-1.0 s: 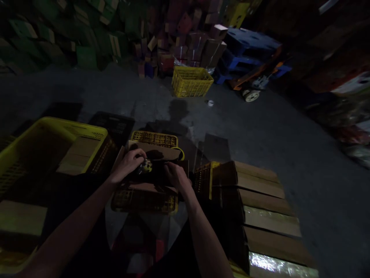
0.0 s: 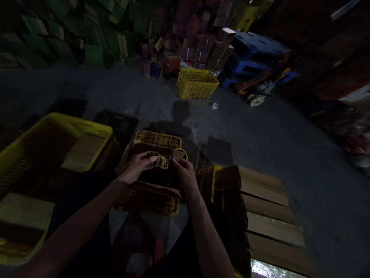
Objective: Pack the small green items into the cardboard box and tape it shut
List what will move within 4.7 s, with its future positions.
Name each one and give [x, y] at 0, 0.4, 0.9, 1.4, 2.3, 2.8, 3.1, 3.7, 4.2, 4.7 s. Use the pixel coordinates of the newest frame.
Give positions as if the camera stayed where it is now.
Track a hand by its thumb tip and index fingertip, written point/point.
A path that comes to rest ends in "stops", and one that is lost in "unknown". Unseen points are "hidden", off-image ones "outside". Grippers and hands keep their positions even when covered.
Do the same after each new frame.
small yellow-green item in plastic wrap: [162, 161] [169, 156] [171, 154] [169, 154] [171, 157] [170, 154] stops
left hand: [157, 156]/[158, 153] [159, 148]/[160, 150] [161, 147]/[162, 149] [161, 146]/[164, 147] [170, 162]/[169, 152] [165, 153]/[163, 151] [165, 156]/[165, 152] [164, 155]/[163, 153] [161, 151]/[162, 150] [160, 148]/[164, 151]
right hand: [173, 159]/[171, 159] [179, 155]/[179, 156] [183, 151]/[181, 152] [181, 150]/[180, 147] [184, 156]/[182, 153] [183, 154]/[181, 153] [183, 154]/[181, 155] [184, 153]/[182, 155] [183, 154]/[182, 154] [181, 156]/[181, 156]

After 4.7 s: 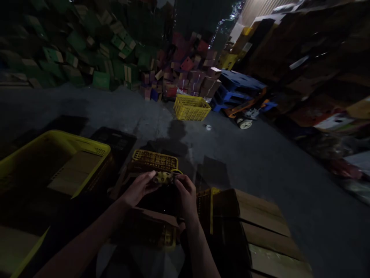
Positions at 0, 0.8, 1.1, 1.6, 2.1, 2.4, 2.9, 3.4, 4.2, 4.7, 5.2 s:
small yellow-green item in plastic wrap: [164, 178] [163, 183] [161, 183] [162, 180] [160, 178] [162, 182] [157, 177] [156, 181] [159, 180] [158, 196] [153, 197]
left hand: [155, 171]/[160, 173] [159, 178]/[159, 175] [157, 175]/[157, 175] [153, 170]/[156, 172] [149, 166]/[155, 171] [159, 179]/[157, 174] [158, 183]/[158, 173] [159, 185]/[159, 171] [159, 190]/[161, 177] [147, 195]/[147, 188] [142, 195]/[140, 190]
right hand: [175, 180]/[175, 179] [173, 181]/[174, 179] [172, 178]/[172, 175] [172, 180]/[171, 179] [176, 175]/[172, 174] [172, 179]/[173, 174] [164, 185]/[166, 175] [160, 188]/[162, 175] [167, 182]/[165, 176] [170, 201]/[170, 196] [166, 204]/[166, 198]

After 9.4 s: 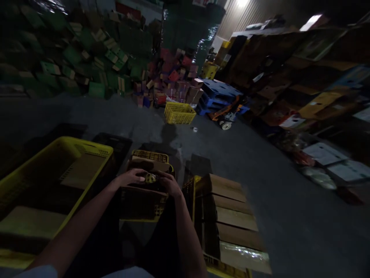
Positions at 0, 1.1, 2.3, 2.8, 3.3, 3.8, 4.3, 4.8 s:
left hand: [145, 179]/[149, 174] [146, 178]/[149, 172] [146, 181]/[151, 173] [147, 179]/[150, 174] [147, 181]/[151, 174] [149, 176]/[149, 177] [145, 165]/[149, 171] [147, 174]/[150, 168]
right hand: [160, 178]/[158, 171] [159, 178]/[157, 174] [155, 183]/[156, 179] [157, 178]/[156, 171] [161, 175]/[161, 174] stops

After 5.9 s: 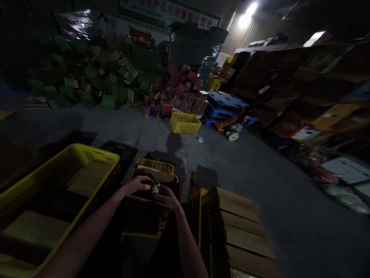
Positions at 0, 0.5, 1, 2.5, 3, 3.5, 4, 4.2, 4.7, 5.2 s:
small green item in plastic wrap: hidden hidden hidden [155, 185] [159, 182] [159, 177] [158, 177] [157, 180] stops
left hand: [150, 187]/[153, 182] [150, 189]/[155, 182] [152, 188]/[153, 185] [147, 185]/[153, 182] [153, 182]/[153, 177] [153, 176]/[151, 176] [152, 174]/[153, 172] [153, 176]/[153, 174] [153, 174]/[154, 175] [155, 179]/[157, 175]
right hand: [155, 195]/[154, 187] [158, 191]/[159, 182] [160, 190]/[160, 180] [163, 183]/[159, 188] [165, 184]/[164, 185] [164, 182]/[165, 182] [166, 177]/[166, 180] stops

